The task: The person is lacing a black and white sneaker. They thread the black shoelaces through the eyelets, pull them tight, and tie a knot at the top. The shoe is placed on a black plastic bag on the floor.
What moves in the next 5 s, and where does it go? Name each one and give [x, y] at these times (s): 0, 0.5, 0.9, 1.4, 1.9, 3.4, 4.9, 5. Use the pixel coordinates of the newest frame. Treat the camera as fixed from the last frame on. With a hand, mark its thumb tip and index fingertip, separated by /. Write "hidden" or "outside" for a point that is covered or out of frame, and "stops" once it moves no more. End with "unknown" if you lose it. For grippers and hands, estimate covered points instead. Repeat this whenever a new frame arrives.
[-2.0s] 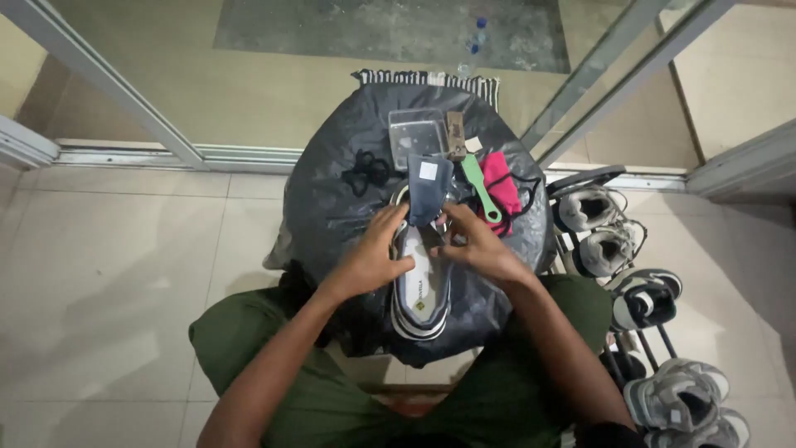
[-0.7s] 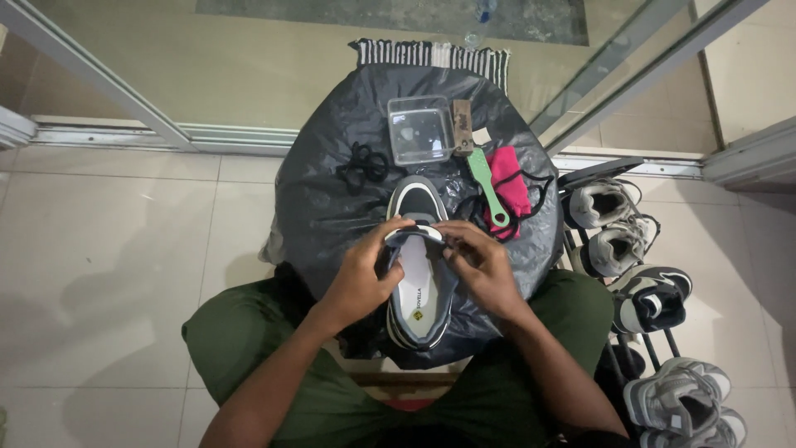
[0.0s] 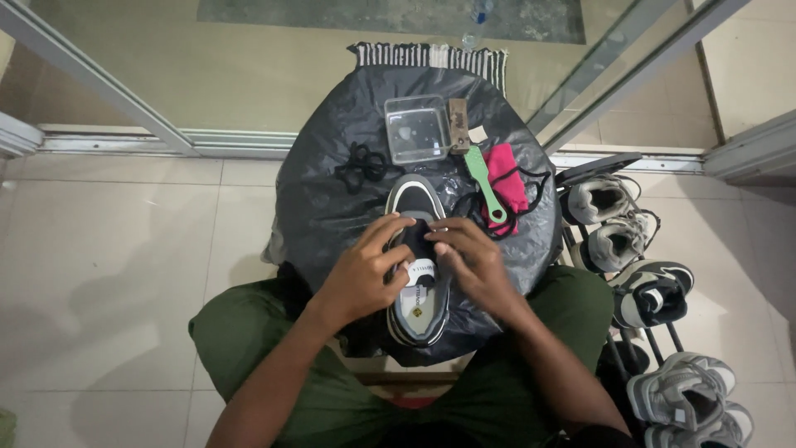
black shoelace: [514, 190] [492, 212] [508, 197] [484, 220] [480, 218] [428, 182] [446, 208] [445, 208]
left hand: [403, 265]/[409, 263] [415, 258]/[417, 247] [410, 260]/[416, 246] [430, 245]/[432, 220] [411, 213]/[408, 208] [422, 190]/[442, 184] [423, 242]/[422, 232] [424, 240]/[423, 232]
right hand: [438, 245]/[427, 238] [497, 185]/[495, 178] [533, 171]/[537, 165] [474, 203]/[468, 197] [476, 211]/[470, 203] [462, 213]/[456, 211] [441, 226]/[439, 222] [438, 229]/[435, 226]

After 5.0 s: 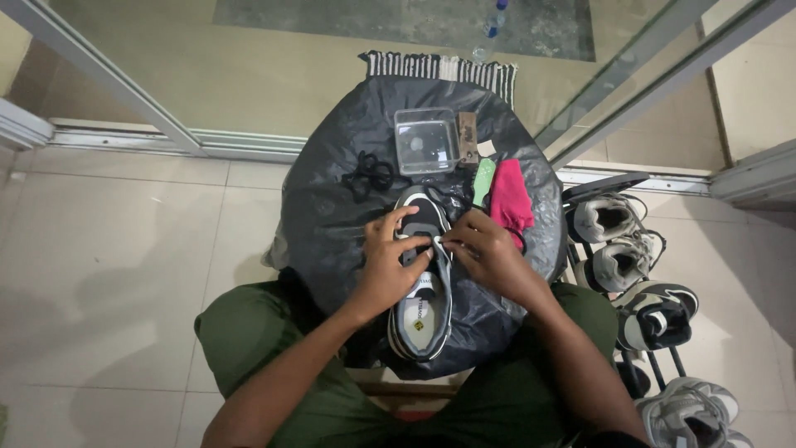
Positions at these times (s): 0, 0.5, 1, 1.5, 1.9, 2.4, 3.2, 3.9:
black shoelace: [453, 224] [456, 219] [458, 214] [477, 229] [477, 230] [475, 231] [475, 226] [481, 224]
left hand: [429, 254]/[429, 247] [428, 251]/[427, 247] [429, 252]/[426, 245] [425, 251]/[424, 251] [428, 251]/[424, 256] [431, 255]/[428, 247] [407, 253]/[404, 248] [432, 251]/[431, 238]
right hand: [444, 245]/[442, 241] [442, 242]/[437, 244] [442, 243]/[435, 241] [420, 287]/[423, 268] [438, 271]/[437, 266] [436, 267]/[433, 262] [446, 266]/[447, 263] [431, 255]/[432, 239]

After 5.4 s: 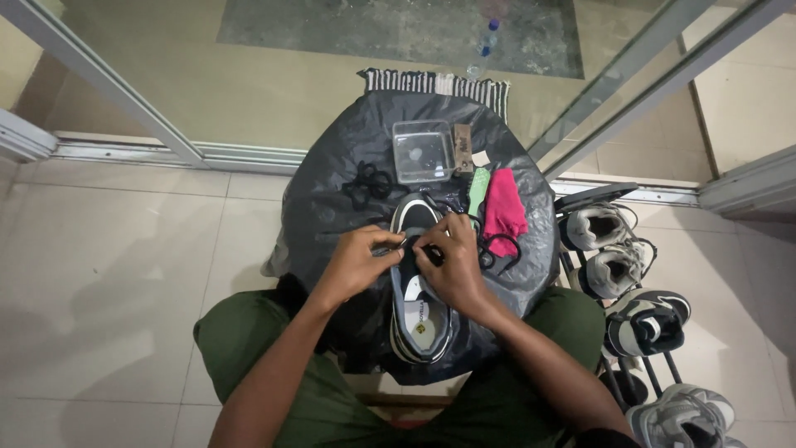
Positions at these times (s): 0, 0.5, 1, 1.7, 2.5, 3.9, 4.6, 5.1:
black shoelace: [483, 246] [484, 247] [485, 246] [484, 248] [485, 249] [476, 240] [395, 238] [394, 238]
left hand: [405, 253]/[406, 238] [410, 250]/[408, 239] [408, 255]/[409, 242] [402, 264]/[405, 244] [399, 249]/[402, 241] [399, 237]/[399, 236] [390, 238]/[394, 234] [392, 233]/[392, 234]
right hand: [415, 248]/[420, 248] [415, 250]/[419, 248] [414, 251]/[416, 248] [417, 254]/[417, 245] [418, 251]/[421, 243] [430, 268]/[422, 248] [403, 245]/[402, 250] [401, 270]/[396, 270]

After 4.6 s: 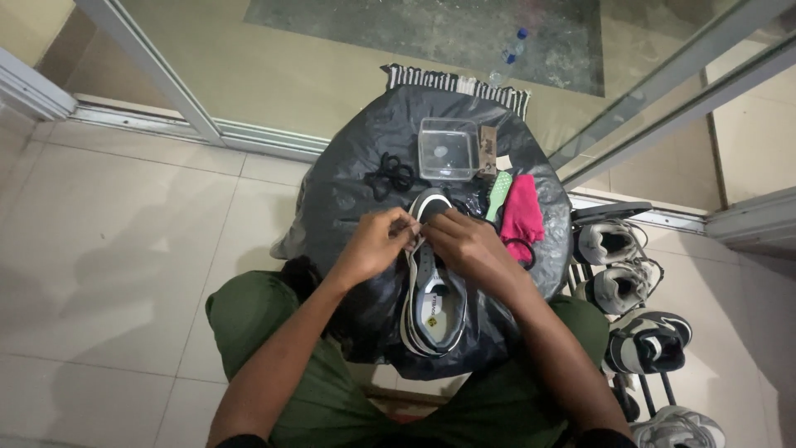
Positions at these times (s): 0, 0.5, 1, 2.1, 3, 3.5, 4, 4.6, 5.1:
black shoelace: [420, 229] [417, 230] [402, 216] [419, 237] [379, 206] [417, 232] [412, 220] [431, 237] [439, 233]
left hand: [414, 229]/[417, 226] [416, 225]/[415, 225] [369, 187]/[371, 191] [408, 238]/[418, 237] [316, 168]/[318, 177] [396, 223]/[416, 216] [381, 199]/[392, 204] [425, 237]/[432, 227] [409, 223]/[425, 234]
right hand: [429, 236]/[427, 241] [427, 260]/[421, 260] [430, 254]/[436, 262] [432, 247]/[427, 250] [437, 247]/[433, 253] [436, 247]/[431, 254] [440, 245]/[435, 252] [451, 261]/[448, 260] [449, 256]/[465, 272]

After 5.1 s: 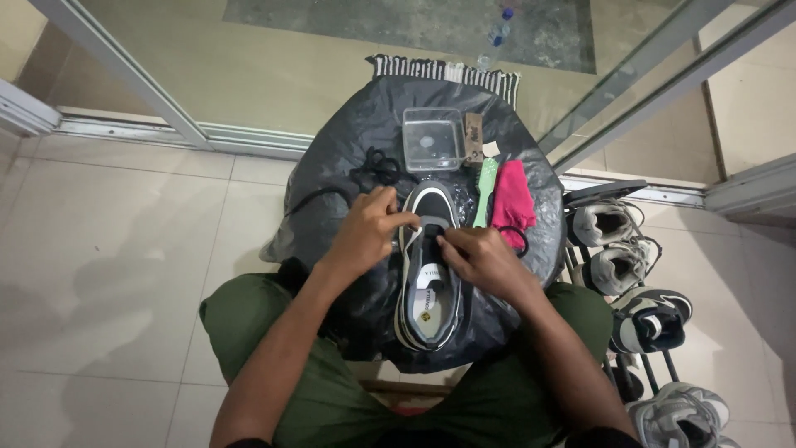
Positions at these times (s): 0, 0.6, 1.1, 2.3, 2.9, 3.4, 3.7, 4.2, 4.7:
black shoelace: [425, 227] [396, 222] [400, 221] [393, 227] [442, 240] [546, 226] [592, 231] [601, 263] [608, 281]
left hand: [396, 218]/[412, 229] [354, 206]/[361, 196] [301, 178]/[311, 173] [328, 191]/[334, 171] [415, 207]/[415, 190] [598, 63]/[586, 36] outside outside unknown
right hand: [437, 250]/[454, 264] [485, 210]/[477, 208] [529, 246]/[509, 245] [497, 253]/[493, 241] [476, 225]/[481, 214] [680, 58]/[693, 36] outside unknown

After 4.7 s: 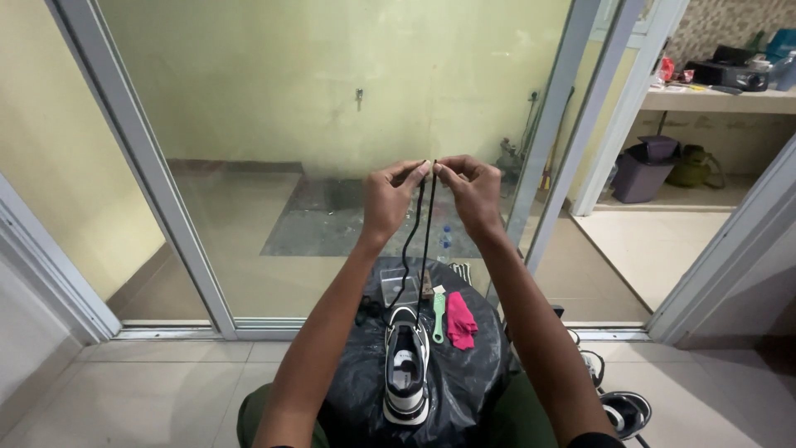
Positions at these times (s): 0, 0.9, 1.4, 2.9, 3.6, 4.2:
black shoelace: [418, 239] [407, 278] [375, 333] [424, 330] [412, 321] [407, 323]
left hand: [428, 164]/[429, 159] [397, 222]/[399, 217] [289, 305]/[285, 297] [403, 321]/[416, 317] [375, 306]/[380, 293] [367, 312]/[370, 310]
right hand: [432, 167]/[434, 161] [431, 222]/[431, 217] [443, 322]/[436, 320] [427, 337]/[430, 335] [447, 322]/[441, 311] [428, 322]/[428, 317]

